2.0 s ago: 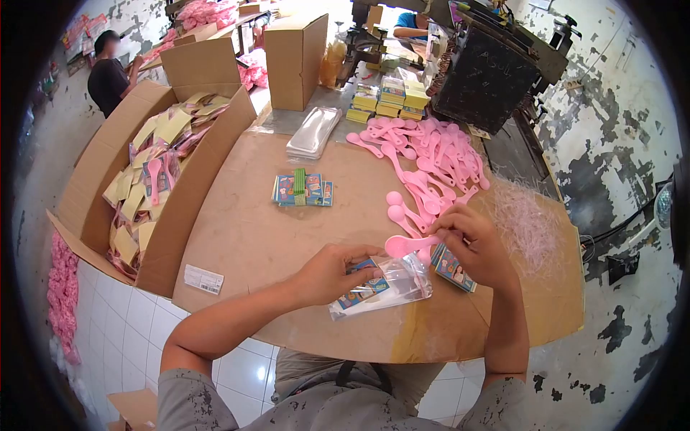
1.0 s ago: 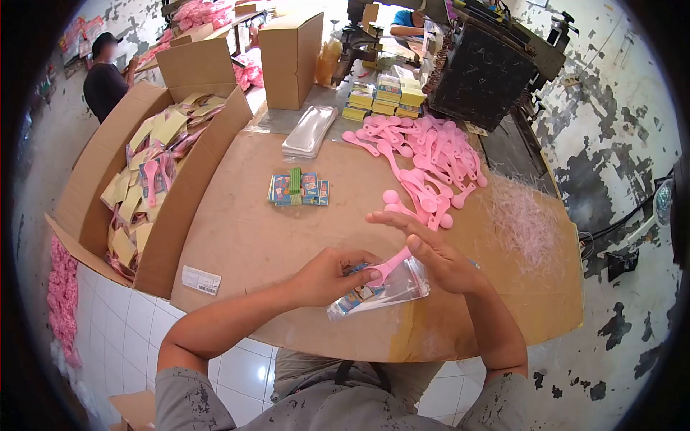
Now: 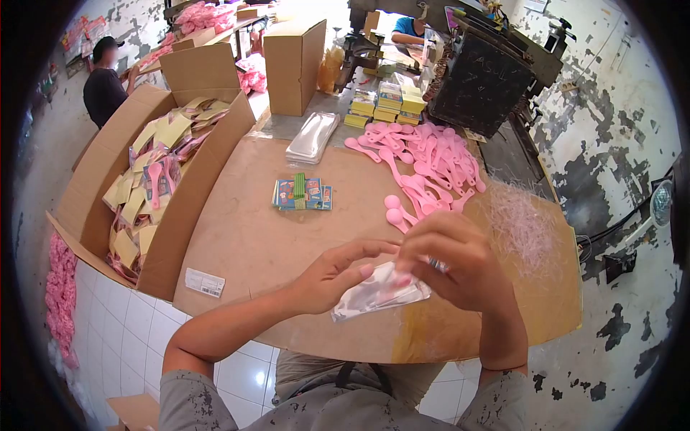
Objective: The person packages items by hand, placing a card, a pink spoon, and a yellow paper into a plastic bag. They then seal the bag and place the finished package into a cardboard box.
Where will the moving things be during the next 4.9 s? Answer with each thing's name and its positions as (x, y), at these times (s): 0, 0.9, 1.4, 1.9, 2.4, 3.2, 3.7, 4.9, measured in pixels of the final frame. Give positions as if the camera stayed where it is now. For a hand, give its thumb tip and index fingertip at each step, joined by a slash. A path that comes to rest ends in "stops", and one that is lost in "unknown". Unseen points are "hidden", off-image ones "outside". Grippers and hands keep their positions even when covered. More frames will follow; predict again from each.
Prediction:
blue card with yellow back: (361, 307) (366, 303) (370, 297) (381, 287) (381, 284) (388, 285) (388, 283) hidden
clear plastic bag: (383, 280) (367, 295) (373, 283) (381, 282) (381, 282) (388, 285) (388, 283) hidden
clear plastic bag: hidden hidden hidden (353, 300) (353, 300) (353, 300) (353, 300) (385, 286)
left hand: (377, 275)/(391, 246) (375, 280)/(381, 242) (375, 269)/(384, 244) (379, 261)/(385, 251) (373, 257)/(380, 249) (375, 264)/(384, 257) (373, 265)/(383, 252) (376, 280)/(379, 262)
right hand: (400, 260)/(404, 250) (395, 251)/(390, 240) (541, 243)/(538, 237) (533, 239)/(532, 221) (403, 270)/(399, 254) (410, 265)/(405, 261) (407, 268)/(405, 244) (468, 263)/(468, 252)

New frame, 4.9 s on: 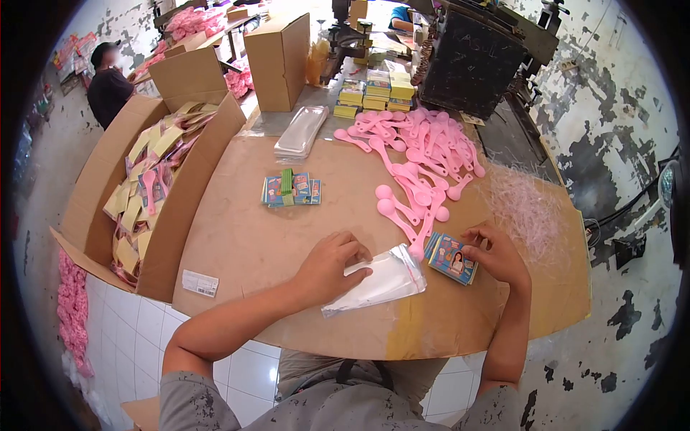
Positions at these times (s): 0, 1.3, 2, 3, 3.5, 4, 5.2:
pink plastic spoon: (424, 231) hidden hidden (393, 238) (346, 287) (344, 287) hidden
blue card with yellow back: (454, 259) (410, 236) (372, 254) (343, 287) (343, 298) hidden (333, 290)
clear plastic bag: (375, 280) (358, 273) (362, 272) (352, 284) (355, 290) (360, 280) (350, 284)
left hand: (366, 275)/(368, 255) (365, 254)/(368, 242) (367, 264)/(374, 242) (365, 264)/(374, 249) (366, 267)/(381, 259) (360, 278)/(376, 244) (358, 267)/(371, 237)
right hand: (465, 253)/(465, 242) (423, 237)/(424, 219) (401, 253)/(402, 235) (423, 240)/(422, 230) (396, 265)/(381, 250) (394, 260)/(391, 251) (538, 245)/(537, 243)

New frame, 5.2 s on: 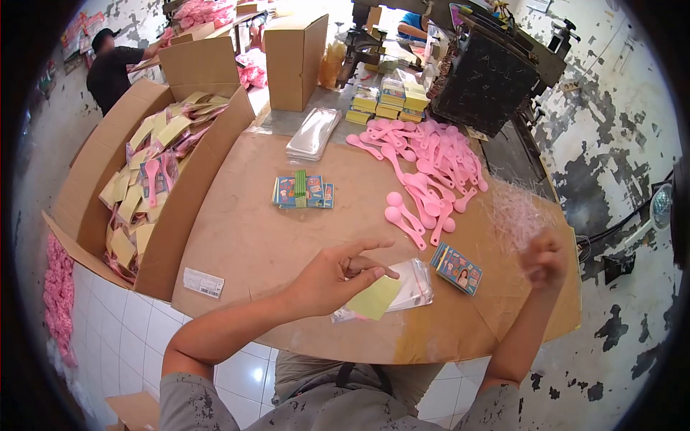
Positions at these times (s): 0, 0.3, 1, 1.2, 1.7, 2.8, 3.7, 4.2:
pink plastic spoon: hidden hidden (372, 312) (375, 307) (389, 304) hidden hidden hidden
blue card with yellow back: (373, 296) (379, 292) (382, 288) (382, 284) (390, 279) (395, 271) hidden hidden
blue card with yellow back: (458, 270) (458, 270) (458, 270) (458, 270) (458, 270) hidden (466, 269) (430, 273)
clear plastic bag: (373, 290) (379, 287) (382, 286) (382, 282) (390, 278) (395, 272) hidden hidden
clear plastic bag: hidden (357, 303) (357, 303) (357, 303) (357, 303) (357, 303) (387, 285) (374, 279)
left hand: (380, 273)/(391, 245) (381, 268)/(390, 258) (379, 262)/(385, 258) (379, 259)/(385, 254) (376, 264)/(385, 254) (380, 279)/(389, 267) (376, 276)/(375, 260) (370, 263)/(370, 255)
right hand: (542, 258)/(541, 256) (545, 242)/(546, 219) (470, 244)/(453, 225) (402, 272)/(396, 252) (412, 257)/(405, 251) (424, 269)/(418, 253) (467, 262)/(471, 253) (428, 279)/(420, 270)

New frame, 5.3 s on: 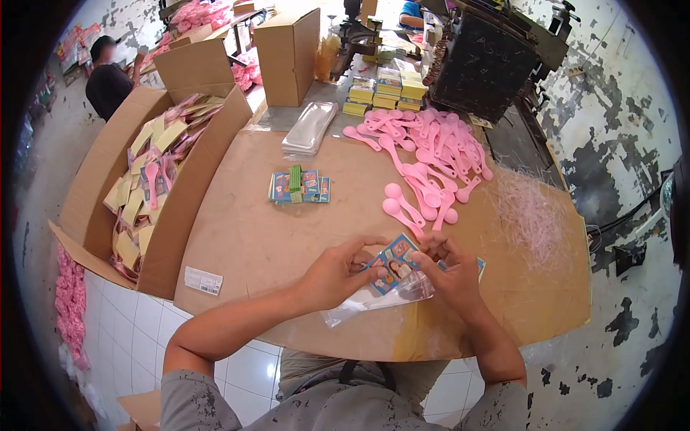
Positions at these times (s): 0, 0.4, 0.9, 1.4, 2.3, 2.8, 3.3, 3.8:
pink plastic spoon: (402, 218) (402, 216) (408, 242) (372, 289) hidden hidden (365, 318) (371, 310)
blue card with yellow back: (392, 264) (362, 276) (360, 271) (367, 298) (377, 293) (367, 303) (369, 296) (379, 285)
clear plastic bag: (371, 283) (362, 276) (361, 274) (365, 294) (377, 283) (367, 295) (369, 286) (379, 281)
left hand: (383, 273)/(388, 244) (374, 261)/(381, 243) (371, 256)/(377, 238) (381, 276)/(393, 262) (376, 274)/(389, 245) (374, 276)/(381, 239) (374, 268)/(384, 237) (377, 262)/(385, 245)
right hand: (413, 262)/(412, 244) (420, 230)/(417, 218) (436, 234)/(429, 229) (424, 255)/(382, 229) (395, 254)/(395, 239) (382, 256)/(380, 240) (552, 241)/(550, 235) (535, 228)/(534, 211)

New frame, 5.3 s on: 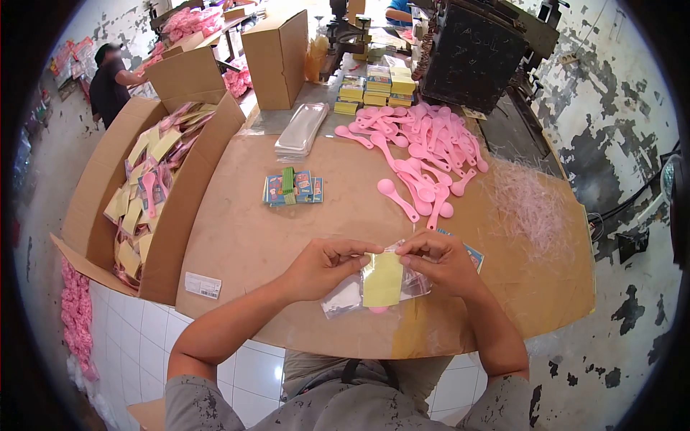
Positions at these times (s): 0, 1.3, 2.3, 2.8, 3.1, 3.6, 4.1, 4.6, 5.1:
pink plastic spoon: (398, 199) (398, 199) (398, 199) (398, 199) (398, 199) (398, 199) (398, 199) (387, 206) (394, 247)
blue card with yellow back: (467, 254) (455, 257) (404, 284) (419, 247) (401, 270) (392, 271) (364, 269) (343, 273) (347, 285)
clear plastic bag: (347, 297) (347, 297) (366, 274) (368, 276) (367, 281) (366, 280) (359, 276) (347, 269) (346, 285)
left hand: (367, 263)/(381, 252) (359, 249)/(353, 232) (358, 249)/(357, 244) (371, 258)/(369, 232) (376, 274)/(381, 247) (373, 274)/(379, 245) (369, 265)/(373, 237) (362, 255)/(365, 230) (366, 259)/(372, 247)
right hand: (403, 262)/(396, 246) (469, 248)/(472, 229) (406, 280)/(406, 271) (424, 242)/(423, 230) (399, 265)/(395, 251) (397, 262)/(392, 244) (395, 260)/(393, 246) (408, 214)/(403, 201) (418, 234)/(406, 221)

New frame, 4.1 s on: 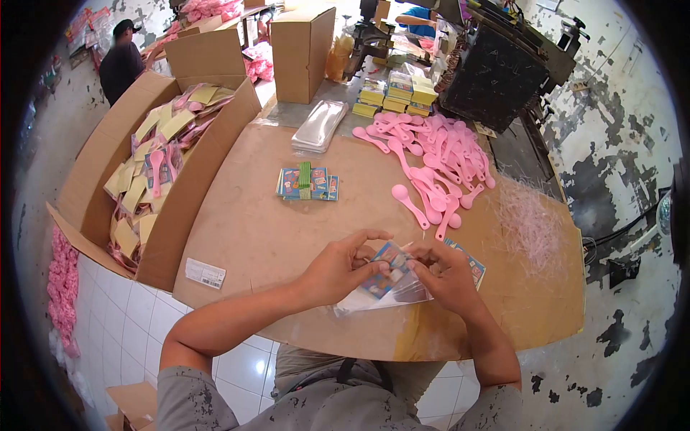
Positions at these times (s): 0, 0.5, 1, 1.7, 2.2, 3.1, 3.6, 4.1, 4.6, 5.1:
pink plastic spoon: (411, 205) (401, 212) (409, 252) (396, 290) hidden hidden hidden hidden hidden hidden
blue card with yellow back: (384, 270) (366, 272) (366, 285) (378, 288) (390, 291) (384, 298) (390, 284) (395, 278) stops
clear plastic bag: (376, 277) (367, 269) (362, 285) (388, 281) (389, 285) (385, 291) (391, 283) (396, 277) stops
right hand: (409, 265)/(407, 251) (422, 221)/(418, 208) (435, 241)/(424, 228) (420, 262)/(412, 258) (425, 243)/(426, 226) (548, 248)/(548, 232) (466, 263)/(468, 238) (415, 261)/(409, 251) (424, 263)/(417, 258) (409, 280)/(407, 245)

